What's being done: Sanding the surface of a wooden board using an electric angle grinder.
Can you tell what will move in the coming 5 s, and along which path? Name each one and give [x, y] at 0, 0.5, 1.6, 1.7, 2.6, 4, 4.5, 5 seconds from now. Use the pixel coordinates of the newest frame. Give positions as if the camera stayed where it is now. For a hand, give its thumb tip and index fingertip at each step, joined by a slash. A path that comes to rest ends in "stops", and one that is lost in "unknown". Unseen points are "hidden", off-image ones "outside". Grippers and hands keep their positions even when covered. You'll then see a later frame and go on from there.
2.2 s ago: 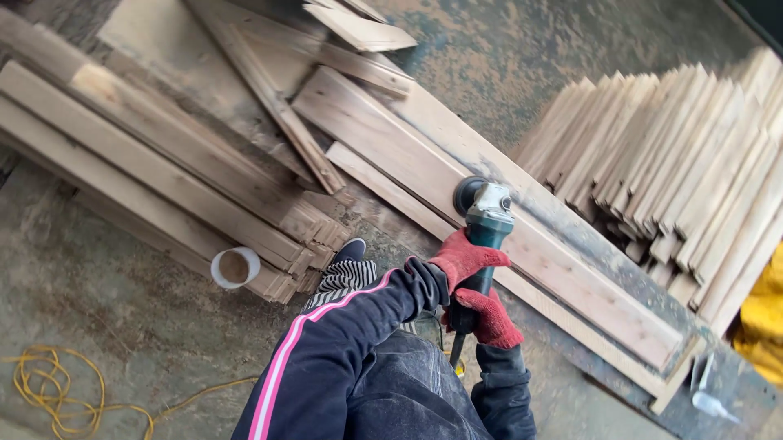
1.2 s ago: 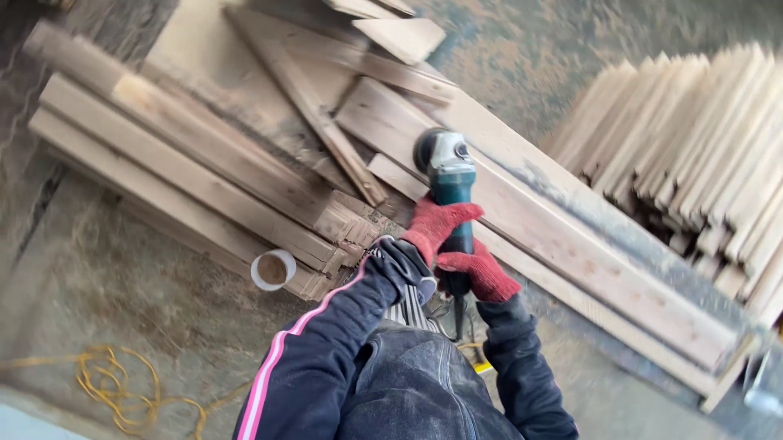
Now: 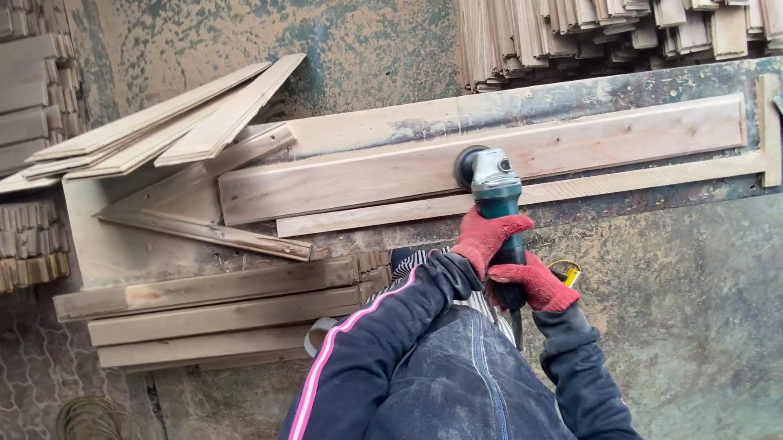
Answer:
teal electric angle grinder: [498, 208] [360, 227] [343, 213] [373, 203] [593, 194] outside [709, 303] [720, 245]
long wide wooden board: [483, 160] [483, 160] [483, 160] [483, 160] [483, 160] [547, 48] outside [366, 110]
left hand: [525, 223]/[500, 206] [392, 224]/[375, 220] [374, 208]/[358, 208] [398, 201]/[382, 197] [629, 229]/[602, 199] [476, 93]/[455, 84] outside [400, 124]/[391, 136]
right hand: [486, 276]/[491, 265] [381, 288]/[386, 266] [370, 271]/[374, 250] [392, 266]/[398, 247] [571, 247]/[568, 230] [735, 383]/[754, 353] [730, 308]/[731, 272] unknown

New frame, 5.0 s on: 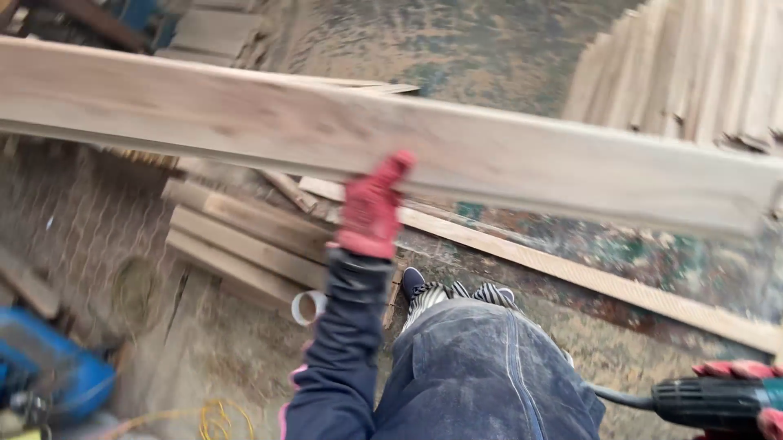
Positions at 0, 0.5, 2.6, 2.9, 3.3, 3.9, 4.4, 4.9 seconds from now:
teal electric angle grinder: outside outside [706, 256] [525, 214] [385, 194] [383, 199] [393, 196] [361, 185]
long wide wooden board: [379, 137] [503, 223] [468, 197] stops
left hand: [405, 158]/[402, 166] [493, 241]/[503, 223] [324, 182]/[314, 178] [302, 176]/[303, 172] [292, 171]/[278, 164] [380, 200]/[394, 200] [390, 197]/[402, 196] [362, 184]/[372, 186]

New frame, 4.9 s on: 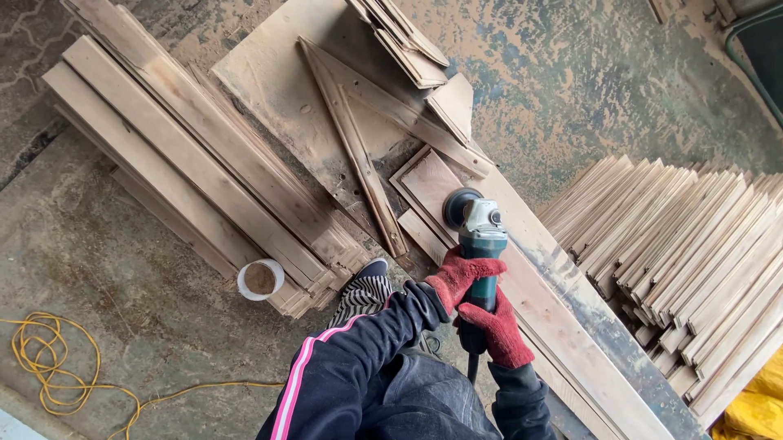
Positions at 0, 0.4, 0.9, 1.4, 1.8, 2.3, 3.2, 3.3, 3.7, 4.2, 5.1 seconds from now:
teal electric angle grinder: [482, 253] [457, 212] [431, 217] [455, 211] [441, 219] [511, 273] [507, 253] [489, 234] [445, 187] [526, 269] [496, 247]
left hand: [498, 268]/[490, 261] [478, 222]/[468, 212] [454, 222]/[445, 221] [473, 217]/[463, 208] [467, 220]/[453, 218] [527, 286]/[519, 277] [523, 264]/[516, 255] [509, 244]/[498, 234] [469, 195]/[457, 190] [551, 285]/[534, 270] [518, 257]/[505, 249]
right hand: [467, 311]/[469, 297] [439, 273]/[452, 263] [420, 279]/[433, 265] [432, 271]/[447, 259] [428, 279]/[440, 264] [490, 325]/[490, 315] [481, 303]/[484, 294] [460, 289]/[472, 277] [418, 242]/[436, 231] [486, 315]/[500, 307] [465, 300]/[478, 292]

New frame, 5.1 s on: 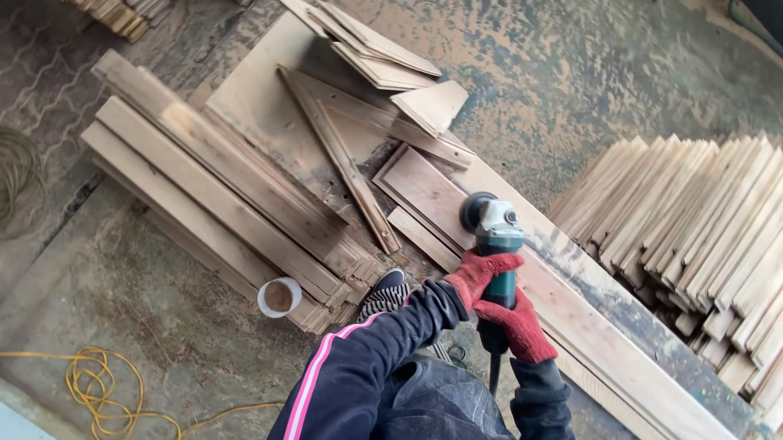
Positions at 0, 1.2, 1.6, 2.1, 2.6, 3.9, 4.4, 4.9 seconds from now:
teal electric angle grinder: [498, 253] [445, 218] [507, 294] [429, 205] [476, 265] [558, 341] [489, 261] [411, 184]
left hand: [520, 261]/[509, 253] [463, 221]/[456, 217] [522, 302]/[518, 292] [445, 207]/[446, 204] [498, 267]/[485, 256] [581, 357]/[562, 337] [512, 271]/[492, 257] [438, 187]/[423, 182]
right hand: [474, 310]/[488, 300] [424, 281]/[443, 269] [490, 350]/[495, 336] [412, 266]/[430, 253] [450, 326]/[465, 317] [503, 379]/[533, 373] [445, 321]/[477, 305] [383, 262]/[414, 233]

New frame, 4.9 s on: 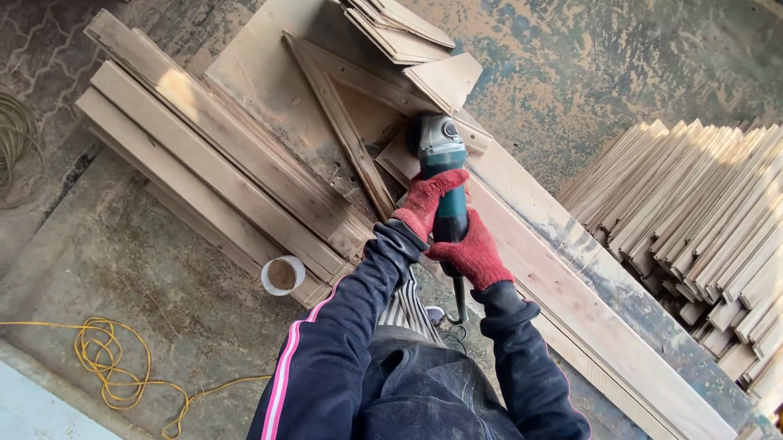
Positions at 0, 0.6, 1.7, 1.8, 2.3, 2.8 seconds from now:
teal electric angle grinder: [444, 175] [579, 321] [440, 184] [433, 177] [479, 221] [473, 205]
left hand: [474, 179]/[454, 172] [598, 338]/[587, 322] [466, 188]/[452, 184] [461, 181]/[447, 179] [500, 224]/[484, 215] [500, 212]/[482, 203]
right hand: [414, 255]/[445, 225] [531, 376]/[549, 359] [415, 266]/[445, 244] [411, 261]/[441, 238] [442, 295]/[472, 276] [441, 284]/[471, 263]

